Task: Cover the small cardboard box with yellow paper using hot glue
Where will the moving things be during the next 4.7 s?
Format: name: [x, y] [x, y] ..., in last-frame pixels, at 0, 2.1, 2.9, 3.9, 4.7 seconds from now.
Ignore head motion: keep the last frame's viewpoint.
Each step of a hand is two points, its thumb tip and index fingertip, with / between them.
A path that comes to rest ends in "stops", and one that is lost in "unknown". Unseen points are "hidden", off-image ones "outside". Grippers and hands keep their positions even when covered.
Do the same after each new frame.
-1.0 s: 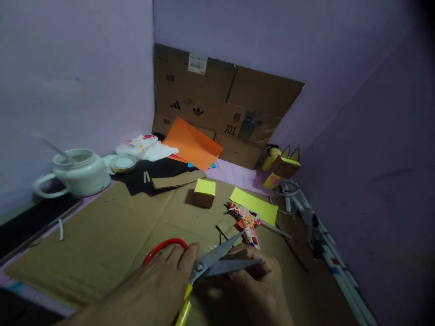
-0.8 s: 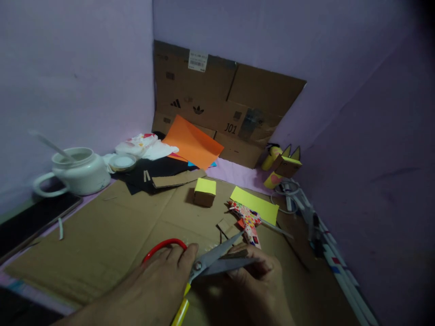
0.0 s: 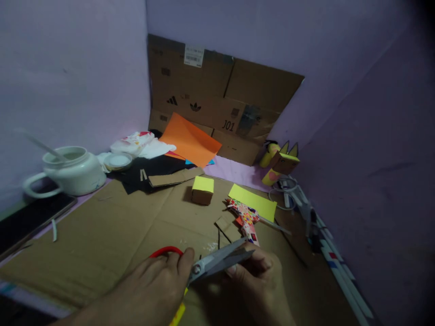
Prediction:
red and yellow handled scissors: [196, 270] [142, 208] stops
brown cardboard piece: [238, 256] [216, 256] [221, 241] [220, 241] [265, 218]
small white-backed cardboard triangle: hidden hidden [198, 217] [206, 230] [195, 221]
left hand: [162, 284]/[193, 258] [134, 216]/[139, 203] [202, 218]/[191, 228] [204, 235]/[193, 248] [191, 222]/[185, 228]
right hand: [225, 264]/[226, 268] [217, 258]/[220, 259] [221, 237]/[221, 241] [223, 240]/[225, 233] [266, 220]/[271, 213]

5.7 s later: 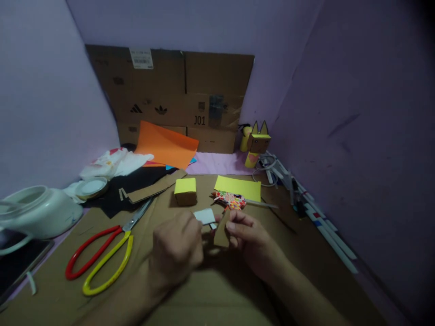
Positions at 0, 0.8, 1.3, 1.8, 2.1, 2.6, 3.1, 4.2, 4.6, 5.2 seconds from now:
brown cardboard piece: [222, 231] [214, 244] [221, 228] [220, 238] [218, 233] [219, 231] [214, 234] stops
small white-backed cardboard triangle: [205, 216] [205, 237] [211, 228] [209, 237] [212, 242] [208, 235] [209, 234] hidden hidden hidden
left hand: [196, 227]/[200, 237] [203, 233]/[200, 238] [211, 233]/[212, 245] [209, 236]/[206, 249] [211, 232]/[215, 250] [209, 233]/[208, 242] [216, 239]/[210, 246] [215, 237]/[204, 240] stops
right hand: [227, 226]/[229, 225] [215, 239]/[222, 240] [221, 224]/[228, 225] [225, 237]/[228, 236] [224, 233]/[228, 232] [222, 228]/[228, 231] [215, 231]/[225, 232] [214, 232]/[219, 238] stops

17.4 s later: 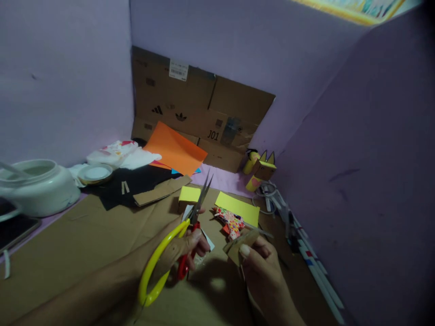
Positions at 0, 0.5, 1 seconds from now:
red and yellow handled scissors: hidden [195, 226] [193, 240]
brown cardboard piece: [239, 246] [227, 254] [220, 255]
small white-backed cardboard triangle: hidden [187, 224] [187, 236]
right hand: [242, 247]/[235, 242] [226, 256]/[223, 259] [216, 261]/[213, 266]

